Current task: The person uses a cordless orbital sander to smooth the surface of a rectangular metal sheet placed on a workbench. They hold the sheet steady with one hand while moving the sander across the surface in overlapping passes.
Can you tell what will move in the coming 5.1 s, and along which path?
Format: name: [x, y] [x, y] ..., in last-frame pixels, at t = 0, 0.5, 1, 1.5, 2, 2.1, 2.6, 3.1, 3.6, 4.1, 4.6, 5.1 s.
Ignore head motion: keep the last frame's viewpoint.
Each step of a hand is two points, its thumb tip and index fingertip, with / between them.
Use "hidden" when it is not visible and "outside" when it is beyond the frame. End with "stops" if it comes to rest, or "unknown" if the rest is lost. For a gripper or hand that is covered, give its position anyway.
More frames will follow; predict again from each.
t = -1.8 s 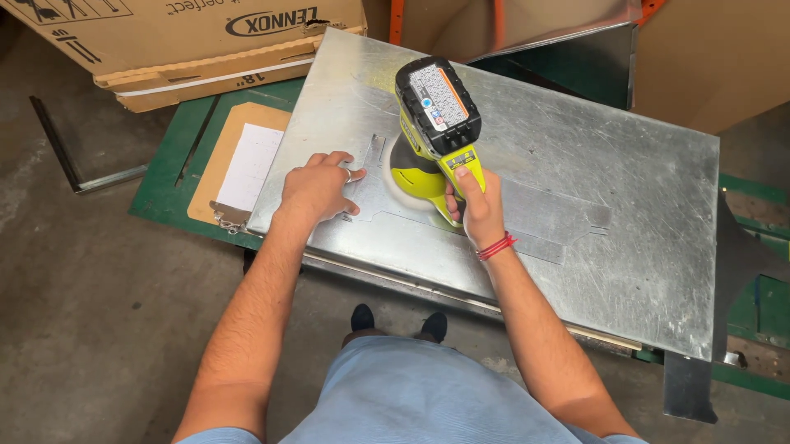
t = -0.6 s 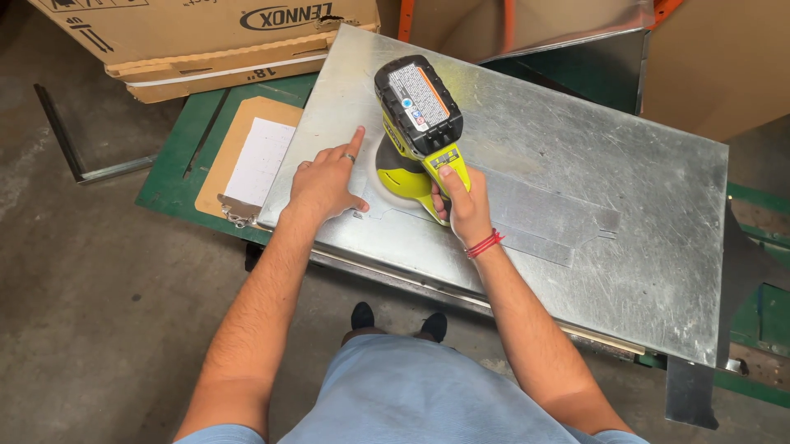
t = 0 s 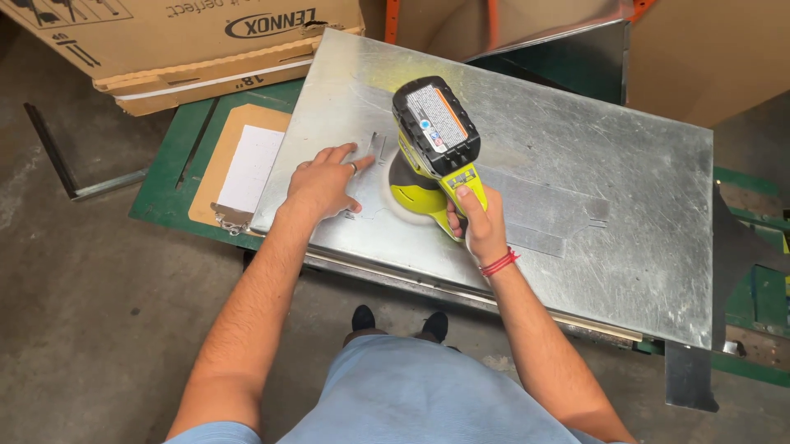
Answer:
green and black cordless orbital sander: [433, 160] [495, 174] [554, 193] [605, 213] [655, 231] [668, 238] [753, 249] [739, 239] [732, 243] [726, 234] [586, 188] [543, 158]
long notched sheet metal piece: [481, 201] [481, 201] [481, 201] [481, 201] [490, 202] [485, 201] [467, 181] [464, 178] [477, 183] [487, 200] [467, 192] [470, 191]
left hand: [357, 212]/[366, 161] [358, 209]/[372, 176] [381, 198]/[381, 174] [387, 192]/[374, 166] [466, 222]/[482, 194] [472, 237]/[498, 192] [493, 218]/[494, 163] [462, 180]/[452, 151] [471, 191]/[460, 160] [491, 210]/[462, 168] [439, 171]/[444, 148] [442, 175]/[442, 149]
right hand: [459, 184]/[449, 210] [519, 200]/[503, 224] [578, 222]/[555, 242] [629, 243]/[599, 263] [693, 270]/[650, 277] [714, 280]/[666, 282] [788, 312]/[733, 302] [764, 301]/[716, 295] [765, 314]/[717, 304] [757, 302]/[712, 291] [603, 230]/[576, 239] [553, 185]/[536, 201]

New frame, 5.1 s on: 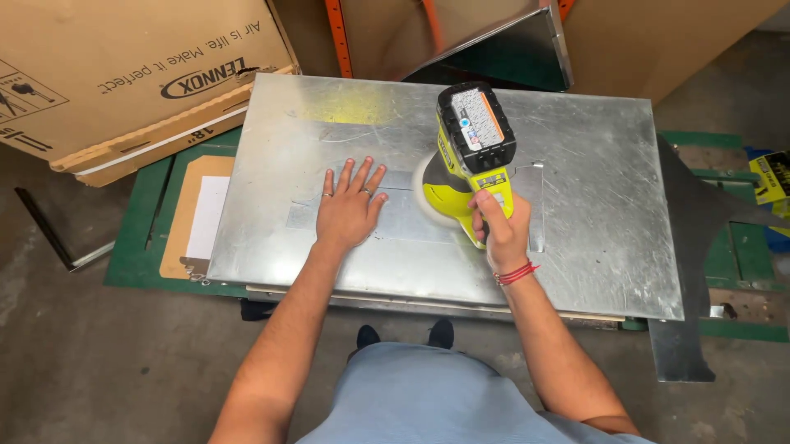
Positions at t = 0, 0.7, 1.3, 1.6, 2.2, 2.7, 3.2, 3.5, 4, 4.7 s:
green and black cordless orbital sander: [465, 164] [445, 174] [474, 196] [495, 194] [531, 179] [538, 173] [517, 176] [500, 178] [471, 181] [476, 203]
left hand: [385, 195]/[383, 168] [385, 191]/[384, 167] [395, 198]/[386, 167] [399, 202]/[386, 166] stops
right hand: [479, 189]/[469, 207] [459, 206]/[453, 229] [489, 229]/[479, 251] [506, 228]/[495, 249] [543, 206]/[528, 228] [550, 196]/[531, 219] [528, 203]/[514, 227] [512, 206]/[499, 230] [482, 210]/[473, 233] [491, 238]/[480, 257]

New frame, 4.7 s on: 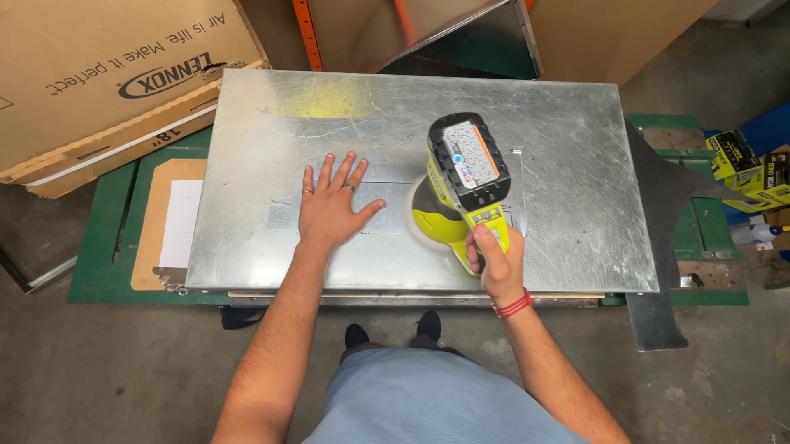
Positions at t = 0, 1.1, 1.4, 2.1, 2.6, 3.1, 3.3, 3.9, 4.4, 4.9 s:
green and black cordless orbital sander: [460, 192] [524, 180] [535, 170] [498, 161] [465, 171] [465, 184] [479, 187] [499, 192] [499, 198] [514, 186]
right hand: [478, 226]/[467, 246] [541, 205]/[523, 226] [551, 193]/[532, 216] [517, 184]/[503, 208] [482, 199]/[472, 223] [484, 215]/[475, 238] [498, 216]/[487, 239] [518, 221]/[504, 243] [519, 232]/[505, 252] [530, 215]/[516, 236]

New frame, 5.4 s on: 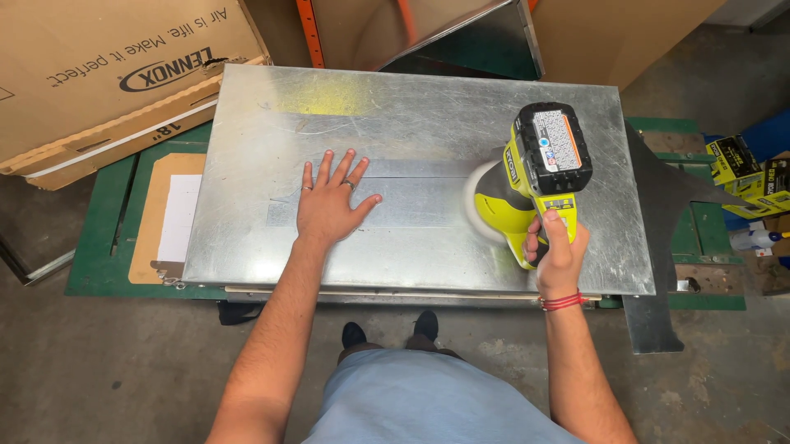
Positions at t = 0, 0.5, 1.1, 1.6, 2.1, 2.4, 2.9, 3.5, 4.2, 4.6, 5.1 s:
green and black cordless orbital sander: [530, 185] [520, 201] [455, 190] [463, 178] [497, 169] [509, 163] [489, 158] [464, 156] [441, 157] [459, 159] [491, 157]
right hand: [547, 211]/[530, 231] [542, 229]/[526, 250] [478, 219]/[469, 242] [483, 206]/[474, 228] [515, 194]/[501, 217] [524, 184]/[509, 208] [503, 182]/[491, 205] [476, 181]/[467, 206] [456, 184]/[450, 209] [476, 185]/[467, 209] [507, 182]/[494, 206]

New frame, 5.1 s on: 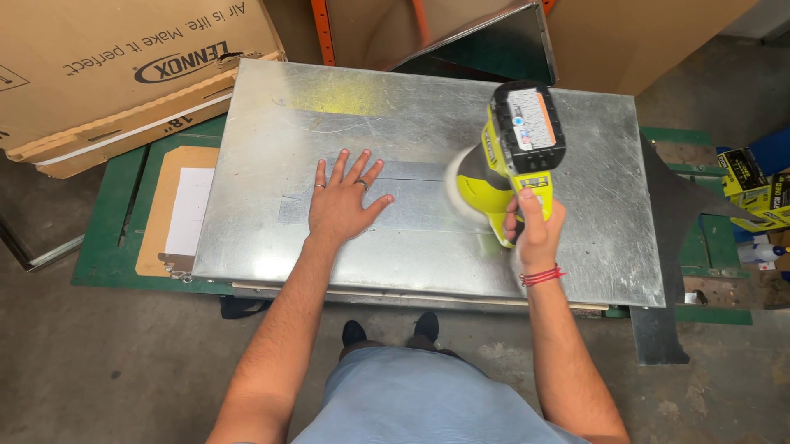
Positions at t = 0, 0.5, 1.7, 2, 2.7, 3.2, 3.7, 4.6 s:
green and black cordless orbital sander: [509, 163] [547, 163] [496, 164] [480, 161] [432, 162] [405, 164] [397, 169] [552, 186]
right hand: [524, 189]/[508, 212] [560, 184]/[540, 207] [511, 190]/[496, 213] [494, 188]/[483, 212] [449, 188]/[442, 214] [423, 190]/[418, 215] [413, 198]/[408, 222] [599, 239]/[558, 243]

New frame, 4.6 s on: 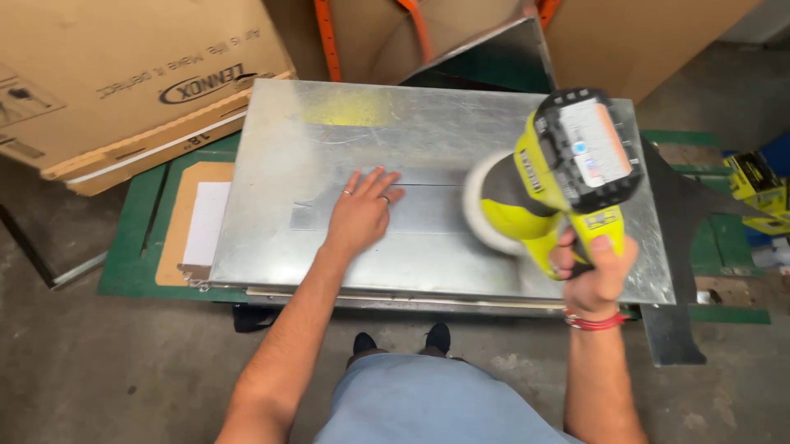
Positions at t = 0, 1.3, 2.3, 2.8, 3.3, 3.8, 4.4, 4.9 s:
green and black cordless orbital sander: [555, 185] [715, 170] [783, 191] [696, 175] [603, 183] [580, 189] [564, 181] [539, 176]
long notched sheet metal piece: [420, 200] [420, 198] [437, 199] stops
left hand: [385, 208]/[401, 194] [460, 187]/[463, 171] [478, 226]/[492, 217] [453, 195]/[449, 174] [395, 218]/[364, 169] [397, 215]/[365, 165] stops
right hand: [602, 234]/[563, 240] [766, 205]/[710, 213] outside/[765, 245] [764, 225]/[690, 232] [645, 208]/[603, 226] [600, 212]/[576, 231] [586, 200]/[562, 222] [563, 195]/[541, 218]

